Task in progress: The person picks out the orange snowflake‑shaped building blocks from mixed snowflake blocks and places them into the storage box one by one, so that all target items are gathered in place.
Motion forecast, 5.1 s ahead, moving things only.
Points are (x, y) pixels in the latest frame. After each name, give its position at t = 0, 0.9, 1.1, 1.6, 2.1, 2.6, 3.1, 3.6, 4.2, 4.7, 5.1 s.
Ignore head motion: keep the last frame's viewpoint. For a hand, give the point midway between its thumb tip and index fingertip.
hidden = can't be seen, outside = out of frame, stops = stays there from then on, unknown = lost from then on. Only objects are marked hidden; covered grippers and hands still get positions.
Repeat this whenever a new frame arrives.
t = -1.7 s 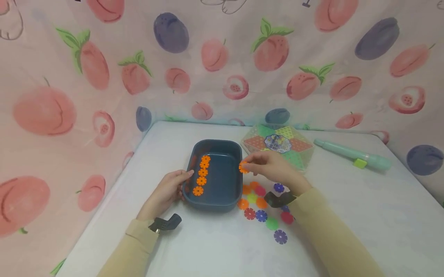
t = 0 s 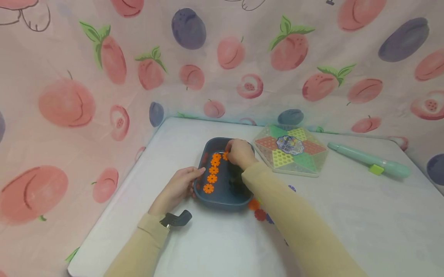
right hand: (229, 153) (229, 154) (229, 155) (229, 156) (230, 156) (229, 155) (222, 149) (253, 150) (273, 191) (273, 202) (273, 203)

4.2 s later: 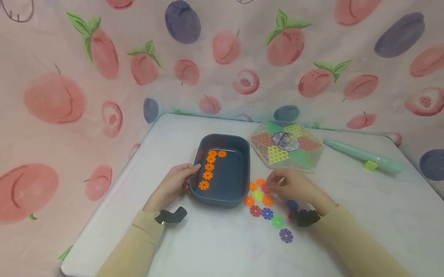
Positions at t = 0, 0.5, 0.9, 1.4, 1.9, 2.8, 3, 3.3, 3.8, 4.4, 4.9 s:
orange snowflake block: (268, 201) (267, 200) (267, 199) (267, 200) (267, 199) (268, 198) (267, 197) (264, 161) (225, 143) (218, 158) (220, 160)
right hand: (268, 187) (268, 199) (268, 199) (269, 200) (269, 200) (270, 199) (269, 197) (263, 164) (225, 143) (222, 157) (222, 159)

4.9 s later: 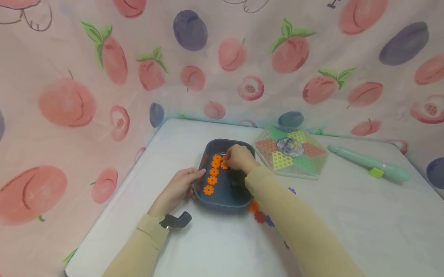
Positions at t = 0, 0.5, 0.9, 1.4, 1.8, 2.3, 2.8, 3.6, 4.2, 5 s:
right hand: (227, 163) (226, 164) (226, 164) (224, 161) (230, 145) (260, 157) (267, 178) (267, 187) stops

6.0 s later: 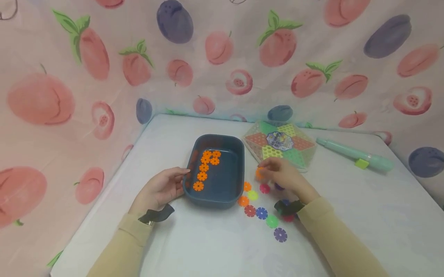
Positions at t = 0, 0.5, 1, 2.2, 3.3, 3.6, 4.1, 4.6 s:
orange snowflake block: (260, 173) (240, 154) (217, 161) (214, 169) stops
right hand: (261, 170) (241, 154) (220, 159) (215, 167) (233, 152) (255, 158) (255, 181) (244, 197)

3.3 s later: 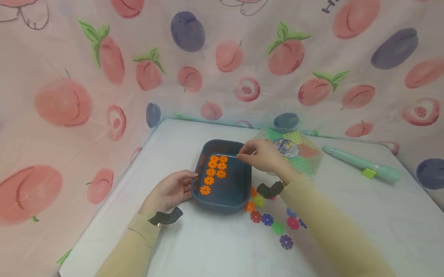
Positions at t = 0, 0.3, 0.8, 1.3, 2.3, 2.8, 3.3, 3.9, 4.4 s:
right hand: (240, 157) (262, 163) (261, 187) (250, 201) (250, 205) stops

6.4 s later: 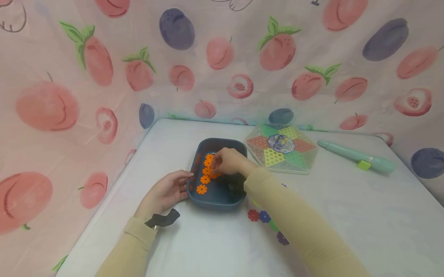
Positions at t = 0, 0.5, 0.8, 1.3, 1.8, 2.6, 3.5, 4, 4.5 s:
right hand: (214, 171) (216, 176) (217, 177) (217, 177) (215, 171) (224, 160) (254, 175) (250, 187) (250, 190)

